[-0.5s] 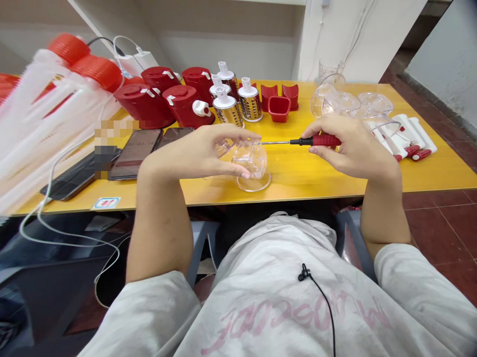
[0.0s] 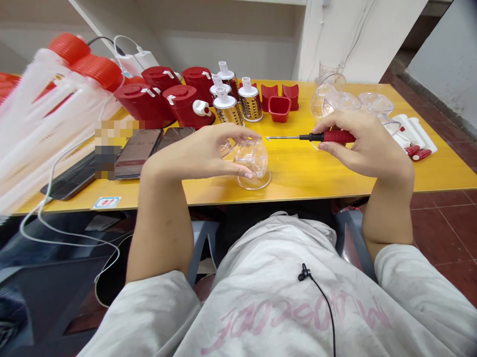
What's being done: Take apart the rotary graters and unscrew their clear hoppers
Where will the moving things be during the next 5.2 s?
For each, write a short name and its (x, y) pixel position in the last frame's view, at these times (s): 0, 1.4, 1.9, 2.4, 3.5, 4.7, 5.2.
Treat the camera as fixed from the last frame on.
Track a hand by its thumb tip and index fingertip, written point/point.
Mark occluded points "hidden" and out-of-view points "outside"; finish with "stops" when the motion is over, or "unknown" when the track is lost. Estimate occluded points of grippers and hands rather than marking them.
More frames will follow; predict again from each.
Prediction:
red-handled screwdriver: (320, 137) (359, 122) (318, 148) (307, 150) (308, 152) stops
right hand: (319, 146)/(310, 139) (350, 135)/(343, 113) (316, 153)/(311, 151) (304, 158)/(303, 159) (300, 158)/(307, 161) (310, 161)/(304, 152) (310, 160)/(300, 153)

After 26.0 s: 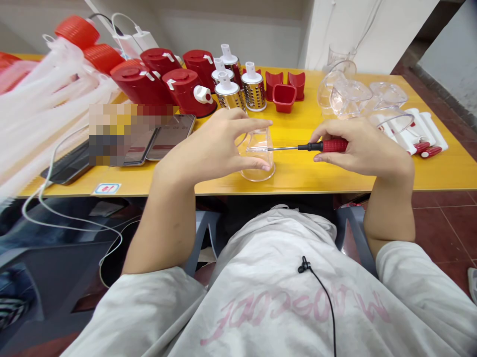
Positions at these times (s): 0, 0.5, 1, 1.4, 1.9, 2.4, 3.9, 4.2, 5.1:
red-handled screwdriver: (316, 146) (317, 146) (316, 147) (317, 146) (319, 146) (332, 140) (347, 130) (325, 144) (311, 153)
left hand: (275, 164)/(272, 127) (278, 164)/(270, 127) (274, 165)/(273, 128) (272, 167)/(274, 128) (277, 165)/(272, 127) (281, 163)/(273, 113) unknown
right hand: (311, 159)/(309, 148) (310, 159)/(309, 149) (309, 160)/(309, 151) (311, 157)/(308, 151) (314, 157)/(310, 150) (324, 151)/(318, 144) (336, 141)/(332, 135) (320, 151)/(320, 155) (311, 160)/(311, 161)

